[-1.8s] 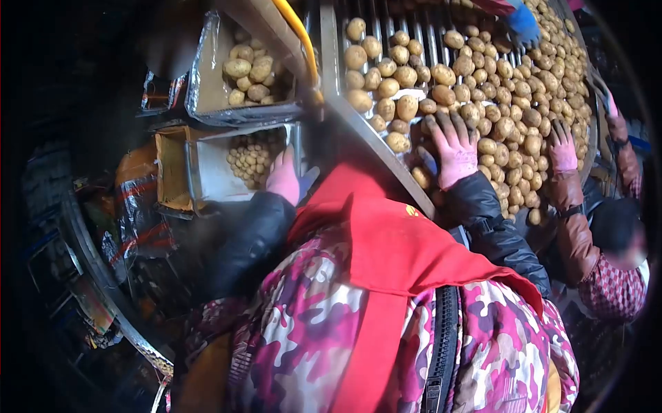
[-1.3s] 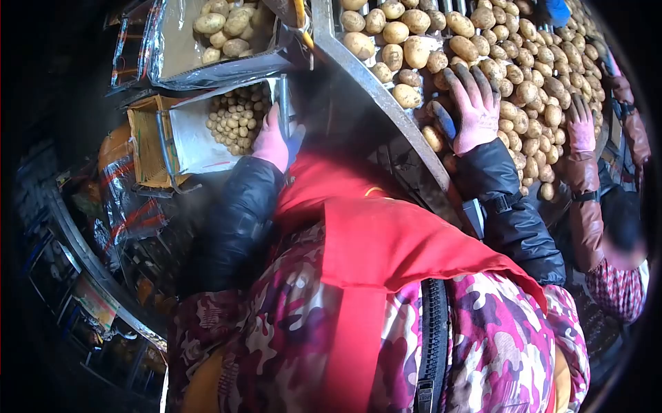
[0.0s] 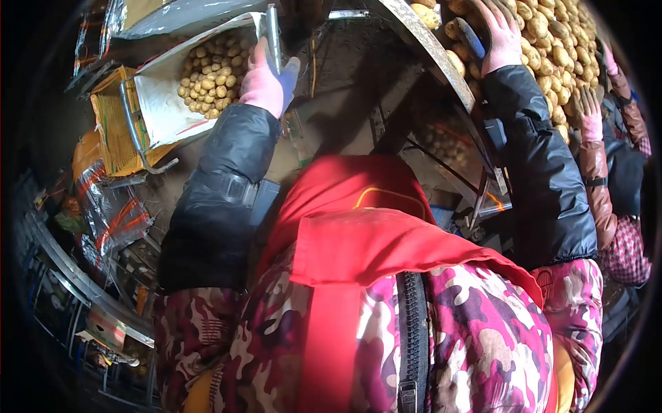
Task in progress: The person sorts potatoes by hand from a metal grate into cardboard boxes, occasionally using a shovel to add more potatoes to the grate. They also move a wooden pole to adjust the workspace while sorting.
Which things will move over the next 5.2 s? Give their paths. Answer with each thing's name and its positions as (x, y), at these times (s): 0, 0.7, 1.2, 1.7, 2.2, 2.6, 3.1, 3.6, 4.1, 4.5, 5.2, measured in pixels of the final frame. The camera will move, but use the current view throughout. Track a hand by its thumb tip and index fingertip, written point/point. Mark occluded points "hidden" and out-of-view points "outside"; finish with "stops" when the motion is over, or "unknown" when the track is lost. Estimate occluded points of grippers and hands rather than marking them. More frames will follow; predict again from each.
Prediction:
round tan potato: hidden hidden hidden hidden hidden hidden (473, 37) (489, 42) (481, 26) (463, 23) (468, 4)
left hand: (296, 64)/(263, 40) (282, 68)/(256, 43) (278, 67)/(253, 43) (273, 60)/(250, 41) (264, 66)/(245, 42) (337, 28)/(308, 27) (490, 13)/(481, 33) (507, 27)/(497, 55) (500, 13)/(492, 33) outside/(479, 20) outside/(490, 7)
right hand: (460, 23)/outside (449, 19)/outside (489, 63)/(503, 36) (505, 95)/(514, 74) (528, 90)/(540, 74) (528, 56)/(532, 44) (548, 68)/(554, 65) (499, 77)/(491, 52) (561, 47)/(569, 39) (531, 2)/outside (551, 46)/(553, 37)

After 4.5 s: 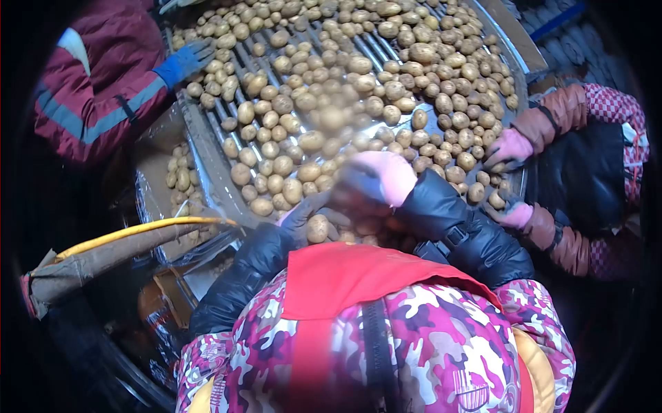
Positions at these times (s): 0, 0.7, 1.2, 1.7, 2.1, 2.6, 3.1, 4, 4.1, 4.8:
round tan potato: (318, 228) (304, 227) (305, 222) (297, 227) (299, 223) (289, 237) hidden hidden hidden hidden
oval brown potato: hidden (315, 201) (317, 201) (305, 199) (307, 200) (295, 207) hidden hidden hidden hidden
large oval tan potato: hidden hidden hidden (409, 100) (406, 120) (402, 142) (398, 162) (239, 259) (201, 257) hidden
left hand: (314, 195)/(339, 199) (300, 193)/(330, 196) (304, 186)/(334, 197) (302, 206)/(317, 190) (298, 193)/(321, 191) (293, 224)/(298, 201) (172, 241)/(186, 230) (248, 254)/(238, 245) (211, 251)/(205, 241) (316, 144)/(309, 115)
right hand: (346, 171)/(348, 157) (414, 152)/(415, 136) (380, 80)/(387, 69) (407, 79)/(397, 88) (385, 42)/(383, 25) (406, 94)/(420, 82) (384, 144)/(378, 135) (345, 215)/(333, 201) (345, 238)/(336, 227) (385, 179)/(393, 151)

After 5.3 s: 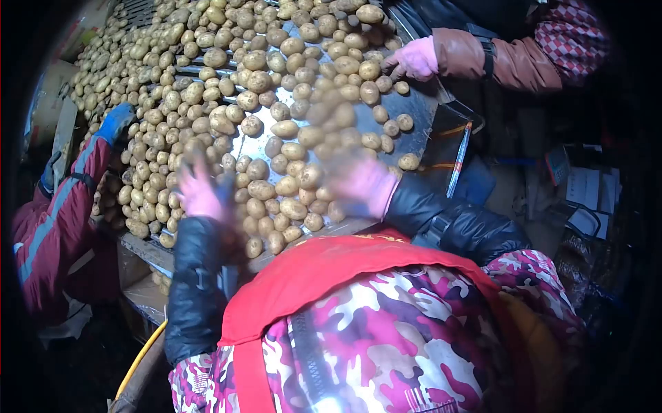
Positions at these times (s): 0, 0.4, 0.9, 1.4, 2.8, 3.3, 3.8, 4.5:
left hand: (231, 173)/(199, 147) (267, 223)/(239, 191) (266, 219)/(246, 190) (269, 224)/(251, 197) (261, 217)/(244, 194) (241, 239)/(231, 218) (222, 238)/(230, 222) (231, 232)/(251, 211)
right hand: (342, 202)/(322, 179) (305, 154)/(308, 126) (364, 220)/(343, 202) (367, 215)/(346, 205) (340, 117)/(336, 109) (301, 198)/(279, 176) (321, 78)/(318, 70) (244, 169)/(235, 143)

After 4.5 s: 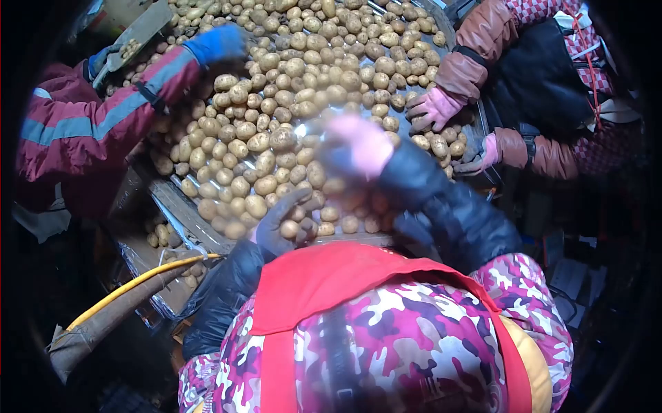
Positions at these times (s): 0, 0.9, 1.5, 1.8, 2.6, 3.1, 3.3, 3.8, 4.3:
handful of small potatoes: (291, 228) (285, 238) (289, 225) (279, 227) (277, 223) stops
left hand: (288, 201)/(307, 191) (286, 238)/(297, 220) (254, 192)/(295, 191) (261, 204)/(292, 210) (263, 215)/(288, 209) (272, 221)/(293, 207) (271, 219)/(292, 204) (256, 195)/(288, 191) (256, 194)/(289, 195)
right hand: (320, 151)/(320, 125) (374, 113)/(372, 102) (301, 188)/(294, 162) (323, 64)/(331, 50) (346, 53)/(345, 43) (373, 41)/(373, 41) (372, 55)/(372, 48) (327, 116)/(331, 110) (346, 80)/(340, 56)

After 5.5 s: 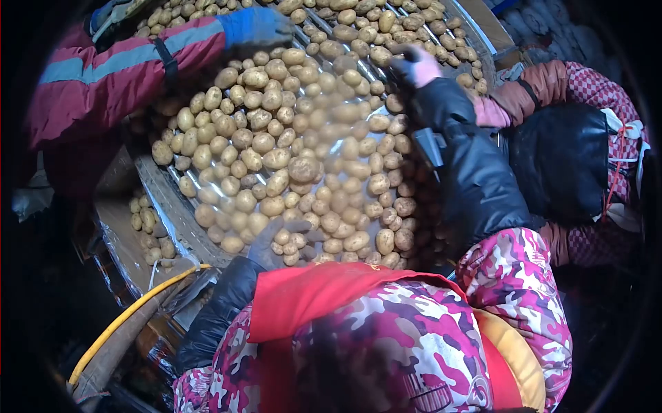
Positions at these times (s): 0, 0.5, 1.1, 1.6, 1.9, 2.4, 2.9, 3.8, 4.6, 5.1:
handful of small potatoes: (289, 245) (287, 243) (283, 243) (273, 249) (274, 244) (244, 278) (210, 306) hidden hidden hidden
left hand: (276, 214)/(307, 226) (271, 214)/(308, 222) (265, 213)/(306, 215) (253, 223)/(289, 213) (249, 219)/(285, 210) (212, 258)/(230, 271) (207, 304)/(203, 296) (346, 222)/(350, 188) (326, 213)/(342, 180) (260, 225)/(241, 198)
right hand: (390, 60)/(390, 50) (390, 86)/(382, 80) (373, 99)/(372, 94) (380, 99)/(380, 91) (315, 190)/(308, 164) (280, 240)/(268, 216) (352, 215)/(349, 185) (383, 227)/(386, 201) (378, 248)/(378, 224) (371, 253)/(369, 235)

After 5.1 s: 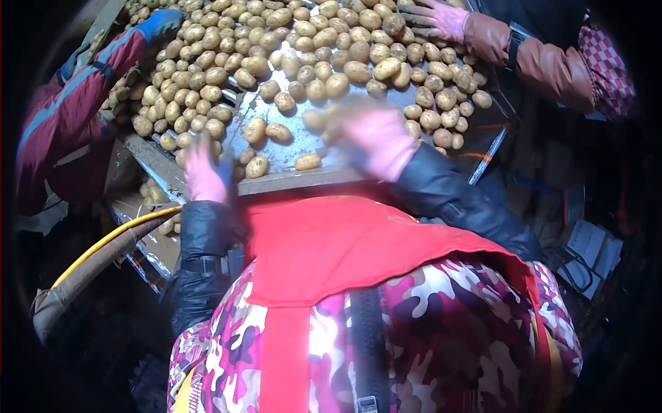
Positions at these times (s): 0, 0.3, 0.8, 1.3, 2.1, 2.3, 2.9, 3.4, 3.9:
left hand: (229, 149)/(204, 127) (236, 163)/(212, 137) (234, 161)/(211, 137) (233, 163)/(210, 140) (236, 161)/(213, 138) (265, 156)/(252, 128) (276, 159)/(261, 128) (271, 156)/(254, 125) (272, 154)/(265, 132)
right hand: (350, 142)/(338, 120) (348, 103)/(339, 83) (340, 150)/(329, 142) (319, 161)/(309, 147) (417, 133)/(416, 128) (471, 233)/(468, 229) (328, 160)/(335, 155) (320, 168)/(324, 158) (438, 175)/(438, 166)

